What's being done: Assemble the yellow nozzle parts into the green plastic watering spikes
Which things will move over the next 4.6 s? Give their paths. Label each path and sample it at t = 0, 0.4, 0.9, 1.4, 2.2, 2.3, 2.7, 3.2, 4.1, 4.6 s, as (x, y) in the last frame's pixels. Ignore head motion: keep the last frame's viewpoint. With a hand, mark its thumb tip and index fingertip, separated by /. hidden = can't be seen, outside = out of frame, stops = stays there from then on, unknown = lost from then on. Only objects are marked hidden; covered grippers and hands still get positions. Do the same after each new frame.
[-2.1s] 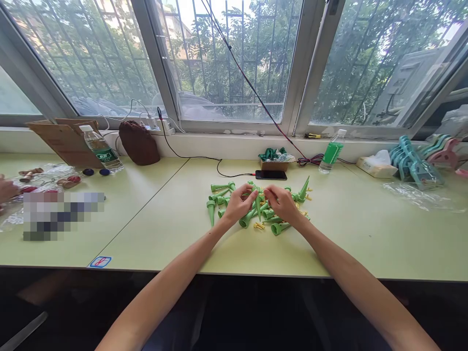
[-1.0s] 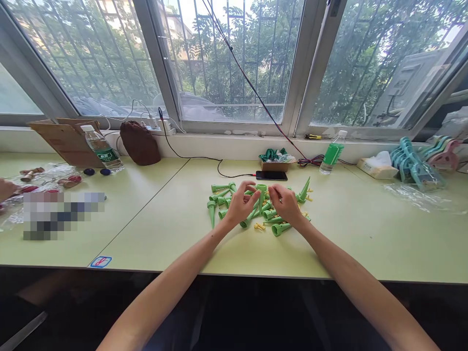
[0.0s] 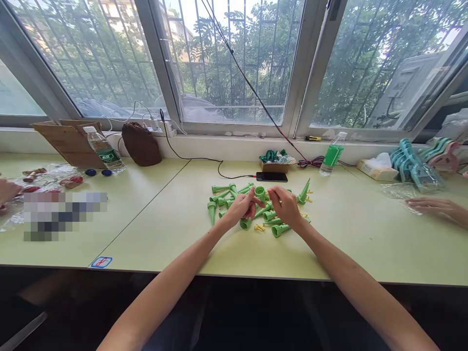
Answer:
left hand: (255, 187)/(264, 210) (260, 191)/(257, 206) (264, 201)/(261, 190) (262, 201)/(261, 190) (260, 192)/(258, 212) (259, 192)/(258, 209) (260, 193)/(257, 206) (261, 196)/(257, 203) (263, 202)/(259, 195) (262, 202)/(261, 195)

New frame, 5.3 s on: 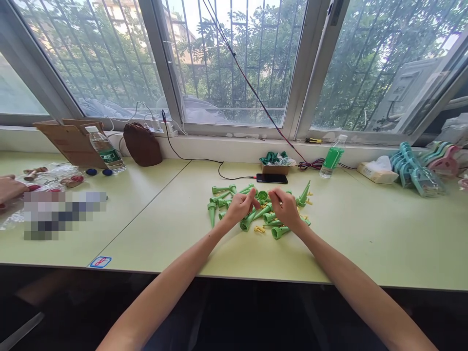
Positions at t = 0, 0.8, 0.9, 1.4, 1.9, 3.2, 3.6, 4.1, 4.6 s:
left hand: (256, 189)/(260, 210) (266, 206)/(259, 209) (266, 206)/(261, 207) (264, 204)/(262, 202) (263, 202)/(263, 195) (266, 206)/(258, 205) (263, 203)/(259, 202) (260, 197)/(257, 195) (258, 190)/(256, 212)

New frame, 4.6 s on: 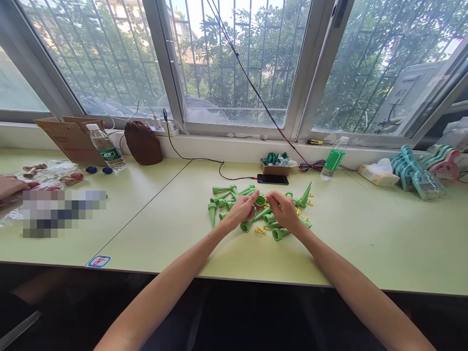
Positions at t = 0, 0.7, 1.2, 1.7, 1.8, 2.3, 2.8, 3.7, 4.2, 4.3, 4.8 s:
left hand: (259, 191)/(257, 212) (268, 206)/(261, 207) (265, 205)/(263, 201) (265, 205)/(266, 197) (265, 204)/(265, 195) (260, 193)/(260, 215) (266, 198)/(259, 215) (266, 203)/(261, 200) (257, 189)/(262, 210) (254, 187)/(264, 211) (259, 191)/(265, 211)

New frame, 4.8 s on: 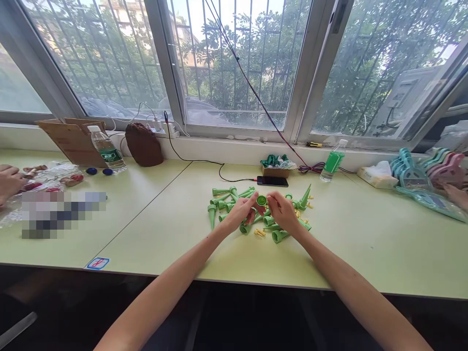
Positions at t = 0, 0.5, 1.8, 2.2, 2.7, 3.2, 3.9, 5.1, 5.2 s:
left hand: (259, 193)/(264, 213) (263, 199)/(258, 214) (263, 203)/(260, 194) (262, 195)/(265, 215) (268, 204)/(260, 213) (267, 209)/(263, 213) (260, 196)/(260, 211) (266, 209)/(261, 209) (266, 208)/(262, 207)

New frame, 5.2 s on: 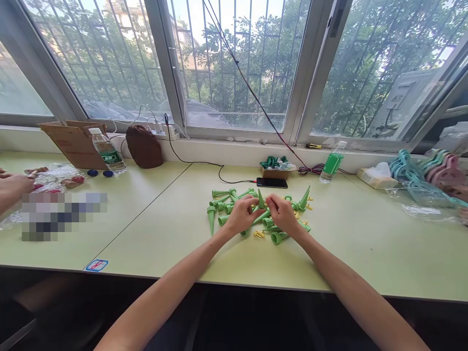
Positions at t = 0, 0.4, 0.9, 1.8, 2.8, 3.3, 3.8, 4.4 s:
left hand: (266, 210)/(262, 209) (258, 193)/(259, 212) (263, 198)/(264, 220) (267, 208)/(261, 200) (259, 196)/(259, 210) (263, 199)/(260, 216) (267, 211)/(255, 217) (263, 209)/(266, 203)

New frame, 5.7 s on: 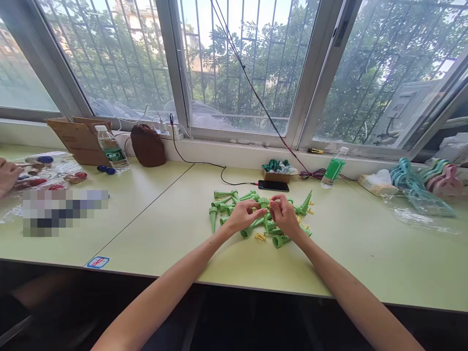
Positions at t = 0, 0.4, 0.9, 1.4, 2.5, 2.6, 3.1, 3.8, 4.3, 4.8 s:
left hand: (267, 209)/(258, 218) (268, 212)/(259, 215) (265, 208)/(262, 206) (259, 196)/(262, 216) (268, 212)/(266, 206) (268, 211)/(266, 205) (266, 211)/(267, 204) (266, 203)/(262, 220) (268, 207)/(261, 216) (268, 212)/(261, 211)

